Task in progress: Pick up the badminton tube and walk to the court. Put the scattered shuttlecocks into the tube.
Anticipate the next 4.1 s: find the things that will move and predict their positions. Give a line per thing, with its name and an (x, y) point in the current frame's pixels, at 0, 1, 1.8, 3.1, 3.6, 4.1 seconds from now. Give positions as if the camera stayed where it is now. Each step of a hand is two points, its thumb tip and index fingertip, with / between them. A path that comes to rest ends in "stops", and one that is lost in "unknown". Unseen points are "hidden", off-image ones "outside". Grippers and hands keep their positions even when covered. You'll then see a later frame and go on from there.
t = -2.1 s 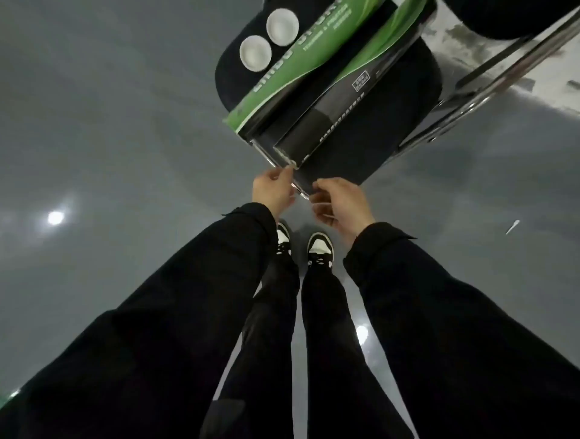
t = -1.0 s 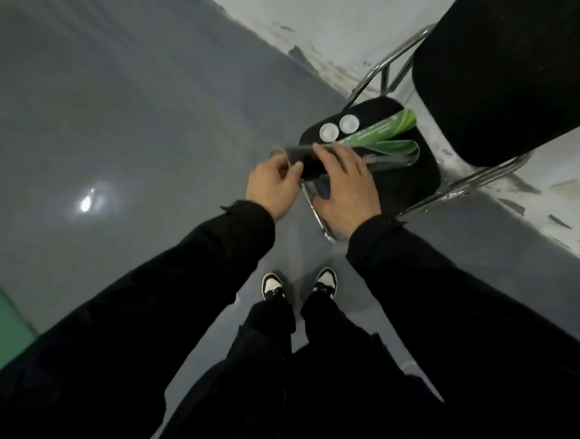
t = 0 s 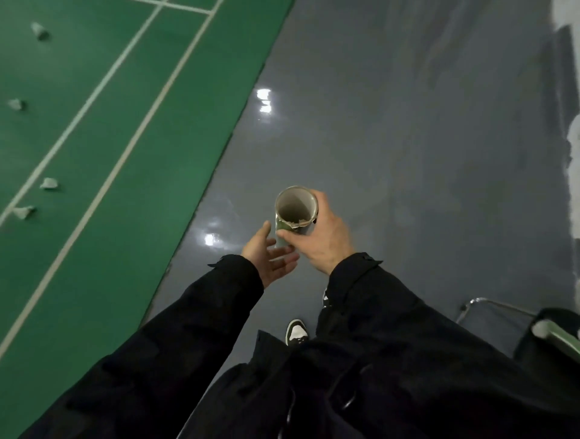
green shuttlecock tube: (295, 213) outside outside outside outside outside
white feather shuttlecock: (49, 184) (49, 184) (49, 184) (12, 178) hidden hidden
white feather shuttlecock: (24, 213) (24, 213) hidden hidden hidden (9, 209)
left hand: (271, 222)/(280, 242) outside outside outside outside outside
right hand: (276, 233)/(299, 196) outside outside (12, 178)/(7, 176) outside outside

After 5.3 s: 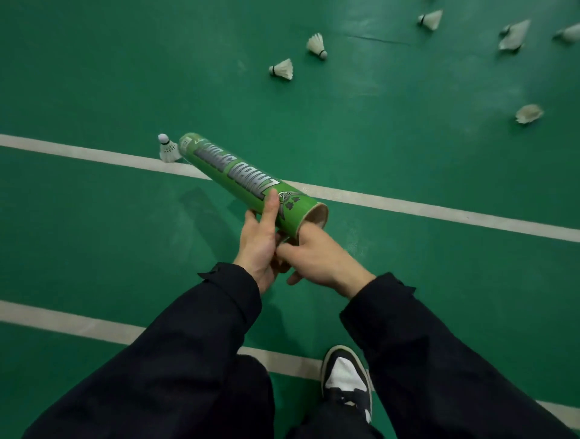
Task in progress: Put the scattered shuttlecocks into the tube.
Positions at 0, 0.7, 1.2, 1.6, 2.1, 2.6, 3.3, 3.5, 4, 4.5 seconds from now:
green shuttlecock tube: (252, 183) (97, 111) (75, 107) (88, 135) (81, 136) (86, 124) (60, 110) (71, 89) (195, 25) outside
white feather shuttlecock: (169, 149) (169, 149) (169, 149) (174, 148) (159, 121) (146, 119) hidden hidden hidden hidden
left hand: (273, 196)/(278, 205) (118, 114)/(146, 132) (93, 107)/(109, 130) (101, 126)/(114, 148) (89, 126)/(111, 143) (85, 112)/(123, 121) (70, 104)/(95, 119) (87, 86)/(108, 106) (207, 17)/(215, 46) outside/(228, 19)
right hand: (279, 250)/(265, 230) (144, 160)/(133, 164) (105, 107)/(101, 99) (159, 148)/(159, 130) (144, 116)/(168, 93) (119, 117)/(114, 94) (91, 123)/(94, 116) (111, 131)/(115, 133) (225, 31)/(219, 23) (279, 39)/(278, 37)

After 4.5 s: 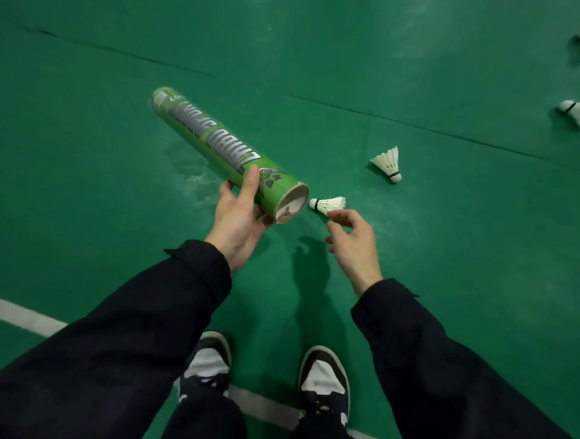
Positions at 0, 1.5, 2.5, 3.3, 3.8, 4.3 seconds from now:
green shuttlecock tube: (228, 151) (283, 123) (307, 113) (322, 104) (282, 78) outside
white feather shuttlecock: (388, 164) (388, 164) (400, 163) hidden hidden hidden
left hand: (256, 170)/(246, 175) (299, 143)/(296, 148) (325, 116)/(323, 130) (343, 111)/(336, 126) (305, 88)/(296, 106) outside
right hand: (329, 222)/(326, 215) (290, 193)/(290, 186) (407, 164)/(402, 166) (345, 162)/(343, 153) (315, 133)/(309, 129) outside

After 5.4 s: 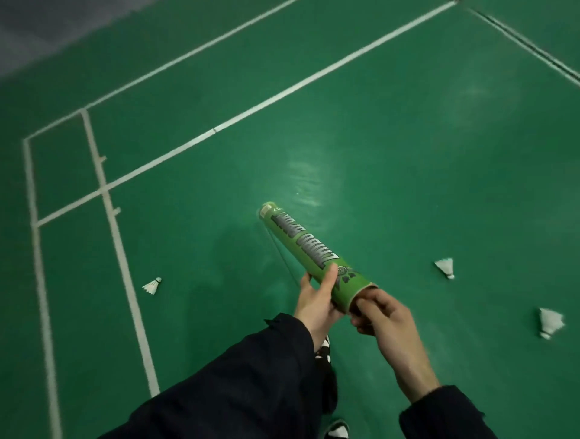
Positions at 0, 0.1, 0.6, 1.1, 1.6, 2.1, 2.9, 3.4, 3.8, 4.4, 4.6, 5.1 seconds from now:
green shuttlecock tube: (314, 255) (301, 240) (253, 246) (76, 308) (41, 323) (91, 315) (33, 294) (85, 216) (261, 204) (499, 222) (499, 218) (460, 209)
white feather shuttlecock: (152, 286) (152, 286) (152, 286) (152, 286) (152, 286) (149, 287) (73, 274) hidden hidden hidden hidden hidden
left hand: (335, 268)/(324, 268) (322, 248)/(311, 251) (264, 242)/(274, 252) (84, 299)/(105, 300) (48, 311)/(67, 316) (100, 306)/(110, 309) (30, 287)/(65, 284) (92, 219)/(114, 229) (273, 214)/(275, 223) (525, 236)/(502, 247) (524, 230)/(503, 242) (475, 220)/(454, 225)
right hand: (358, 305)/(349, 300) (342, 280)/(332, 274) (291, 254)/(280, 253) (98, 293)/(88, 297) (67, 284)/(67, 290) (141, 293)/(136, 296) (47, 283)/(45, 281) (91, 250)/(98, 240) (271, 248)/(274, 249) (530, 279)/(515, 282) (524, 263)/(511, 265) (496, 260)/(492, 259)

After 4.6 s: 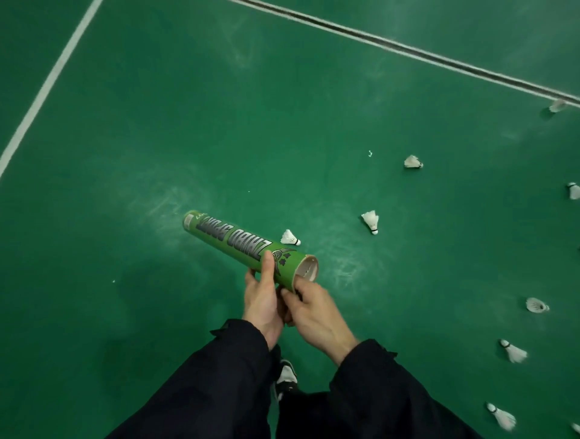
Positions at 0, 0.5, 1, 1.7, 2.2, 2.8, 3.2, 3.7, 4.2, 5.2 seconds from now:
green shuttlecock tube: (249, 248) (246, 211) (258, 205) (311, 200) (374, 167) (374, 145) (363, 164) (371, 158) (440, 122) (488, 120)
white feather shuttlecock: (290, 238) (290, 238) (290, 231) (343, 219) hidden hidden hidden hidden hidden hidden
white feather shuttlecock: (371, 222) (371, 222) (371, 222) (371, 222) (371, 222) (371, 222) (371, 218) (384, 208) (447, 167) hidden
left hand: (269, 253)/(272, 259) (260, 216)/(255, 222) (268, 214)/(262, 217) (319, 199)/(318, 217) (388, 170)/(375, 187) (388, 151)/(370, 164) (371, 169)/(356, 177) (378, 162)/(373, 171) (454, 120)/(443, 144) (510, 123)/(479, 144)
right hand: (285, 292)/(280, 298) (299, 236)/(297, 235) (292, 244)/(288, 239) (334, 230)/(330, 221) (398, 200)/(392, 197) (419, 162)/(415, 161) (379, 215)/(379, 207) (395, 196)/(397, 198) (476, 148)/(475, 149) (510, 144)/(497, 151)

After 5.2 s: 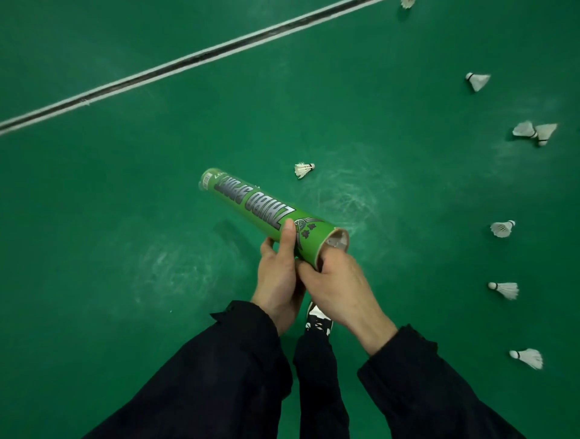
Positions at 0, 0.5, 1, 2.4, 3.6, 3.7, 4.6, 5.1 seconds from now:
green shuttlecock tube: (273, 215) (276, 209) (277, 177) (267, 130) (261, 94) (280, 79) outside outside
white feather shuttlecock: (304, 169) (304, 169) (304, 169) (304, 169) (326, 119) (344, 116) hidden hidden
left hand: (289, 221)/(290, 232) (301, 224)/(295, 228) (300, 186)/(299, 199) (306, 157)/(294, 156) (287, 101)/(295, 117) (310, 88)/(317, 110) outside outside
right hand: (297, 262)/(300, 258) (302, 261)/(300, 266) (310, 222)/(315, 233) (295, 144)/(296, 142) (324, 121)/(322, 127) (334, 116)/(336, 122) outside outside

